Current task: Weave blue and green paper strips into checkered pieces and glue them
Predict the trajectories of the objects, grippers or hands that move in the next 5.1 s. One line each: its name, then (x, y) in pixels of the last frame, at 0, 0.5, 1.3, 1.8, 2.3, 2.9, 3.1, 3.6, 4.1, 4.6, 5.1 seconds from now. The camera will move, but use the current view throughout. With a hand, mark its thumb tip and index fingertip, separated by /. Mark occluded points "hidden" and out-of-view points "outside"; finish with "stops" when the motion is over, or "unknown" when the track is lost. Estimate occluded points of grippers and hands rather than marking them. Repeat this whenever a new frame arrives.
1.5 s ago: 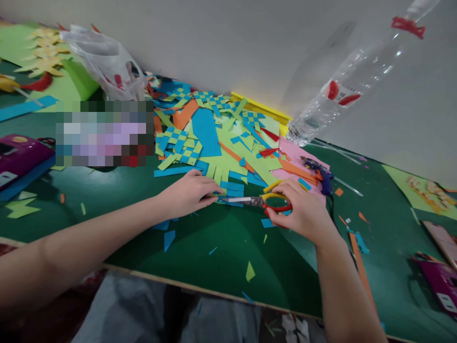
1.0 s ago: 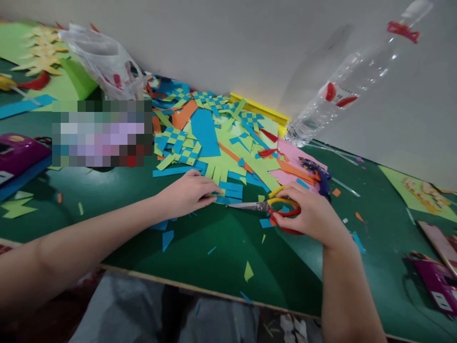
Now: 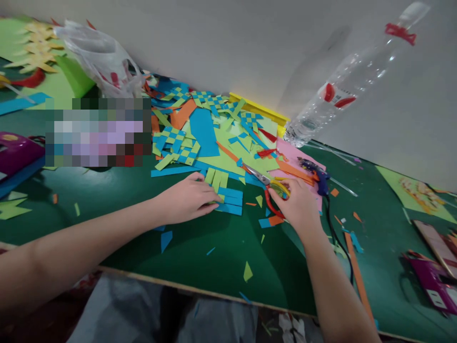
blue and green woven paper piece: (220, 193) (220, 198) (221, 200) (221, 200) (221, 200) (220, 202) (220, 204) stops
left hand: (217, 205)/(221, 205) (215, 201)/(219, 201) (218, 207)/(222, 199) (217, 208)/(228, 192) (217, 208)/(226, 195) (218, 209)/(226, 193) (218, 206)/(226, 192) (220, 208)/(230, 192) (216, 197)/(225, 194) (214, 195)/(223, 199) (213, 192)/(217, 196)
right hand: (272, 188)/(278, 184) (273, 189)/(278, 183) (243, 214)/(240, 201) (238, 220)/(234, 198) (241, 215)/(238, 199) (236, 223)/(230, 201) (235, 229)/(227, 200) (233, 243)/(229, 194) (232, 249)/(227, 197) (231, 250)/(225, 201) (278, 189)/(279, 171)

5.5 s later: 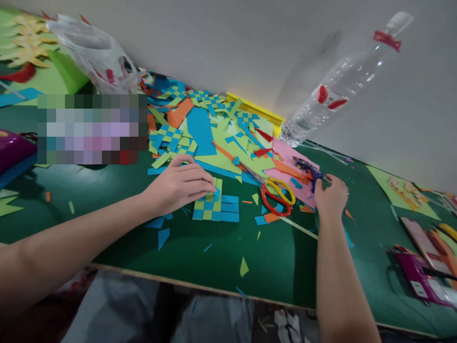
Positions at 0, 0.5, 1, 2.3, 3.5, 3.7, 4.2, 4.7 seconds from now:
dark blue hot glue gun: (312, 172) (313, 175) (333, 168) (253, 177) (251, 179) (252, 179) (252, 178) (256, 178)
right hand: (320, 182)/(324, 176) (318, 187)/(322, 182) (330, 185)/(339, 180) (265, 191)/(266, 175) (266, 192)/(263, 176) (266, 192)/(263, 176) (267, 191)/(265, 177) (270, 192)/(270, 175)

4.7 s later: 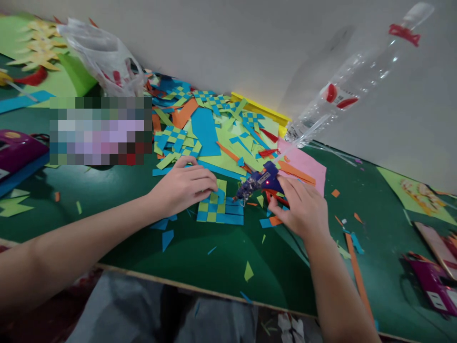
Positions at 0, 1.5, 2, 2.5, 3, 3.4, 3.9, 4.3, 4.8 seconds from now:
scissors with red and yellow handles: (273, 194) (273, 194) (271, 186) (275, 183) (271, 178) (263, 185) (262, 186) stops
dark blue hot glue gun: (262, 180) (325, 171) (318, 171) stops
left hand: (212, 186)/(214, 191) (215, 192)/(220, 191) (214, 192)/(218, 194) (215, 196)/(215, 197) (213, 182)/(212, 184) (216, 179)/(211, 179) (215, 181)/(207, 183) (214, 179)/(211, 182) (214, 182)/(211, 184)
right hand: (276, 195)/(277, 177) (315, 180)/(330, 177) (280, 191)/(285, 184) (279, 193)/(284, 182) (280, 192)/(286, 176) (274, 198)/(279, 180) stops

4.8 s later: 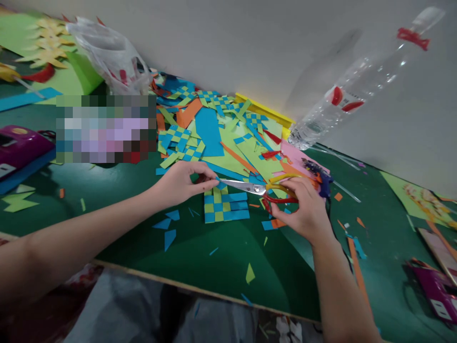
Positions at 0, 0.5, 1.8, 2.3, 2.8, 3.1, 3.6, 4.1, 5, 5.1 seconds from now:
scissors with red and yellow handles: (263, 191) (273, 182) (268, 201) (274, 195) (276, 188) stops
blue and green woven paper piece: (224, 203) (224, 203) (225, 203) (225, 204) (223, 206) (222, 209) (222, 209) (221, 214) stops
left hand: (218, 183)/(214, 184) (195, 157)/(200, 151) (216, 209)/(224, 203) (217, 209)/(226, 200) (213, 212)/(223, 209) (218, 213)/(224, 208) (223, 214)/(228, 206) (223, 209)/(227, 201) stops
right hand: (274, 202)/(279, 184) (282, 195)/(290, 179) (274, 196)/(280, 195) (282, 192)/(288, 190) (287, 189)/(291, 186) (265, 198)/(265, 188) (246, 206)/(240, 198) (238, 211)/(235, 206) (239, 207)/(238, 213) (239, 207)/(239, 213)

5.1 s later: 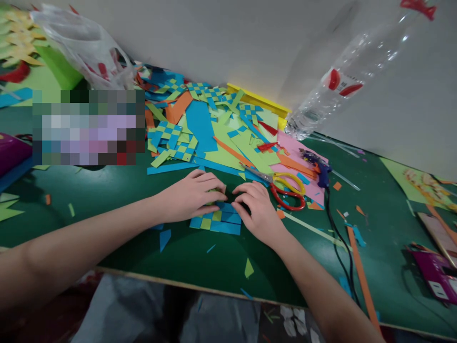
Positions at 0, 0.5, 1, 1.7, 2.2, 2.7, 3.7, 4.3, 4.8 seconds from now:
dark blue hot glue gun: (319, 166) (319, 166) (319, 166) (319, 166) (319, 166) (321, 166) (319, 166) (323, 170) (343, 158)
left hand: (219, 207)/(225, 200) (219, 218)/(221, 210) (219, 217)/(221, 211) (217, 216)/(211, 212) (219, 208)/(211, 200) (215, 195)/(215, 179) (214, 185)/(214, 185) (213, 190)/(217, 194) (211, 210)/(207, 215)
right hand: (235, 203)/(235, 208) (234, 202)/(235, 208) (235, 204)/(238, 210) (240, 208)/(243, 205) (282, 178)/(281, 183) (323, 172)/(321, 170) (321, 177)/(326, 174) (326, 181)/(329, 177) (343, 180)/(348, 168)

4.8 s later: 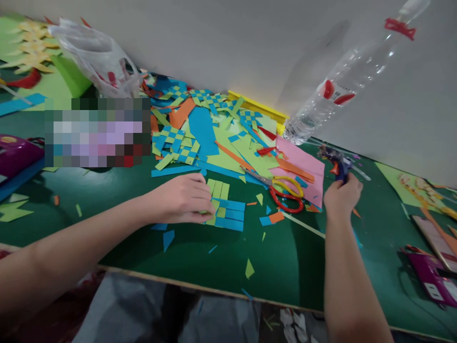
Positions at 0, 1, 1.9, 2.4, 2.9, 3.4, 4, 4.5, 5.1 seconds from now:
dark blue hot glue gun: (338, 162) (265, 173) (248, 175) (246, 177) (246, 176) (246, 176) (246, 177) (251, 172) (279, 160)
left hand: (213, 211)/(209, 216) (210, 226)/(207, 228) (211, 227)/(204, 227) (211, 228)/(205, 227) (210, 227)/(205, 227) (211, 229)/(204, 227) (210, 228)/(204, 227) (212, 227)/(208, 227) (217, 196)/(215, 194)
right hand: (339, 183)/(344, 172) (266, 187)/(277, 173) (257, 190)/(266, 173) (258, 191)/(263, 175) (258, 191)/(263, 174) (259, 190)/(263, 174) (259, 190)/(263, 174) (260, 190)/(268, 171) (276, 180)/(295, 160)

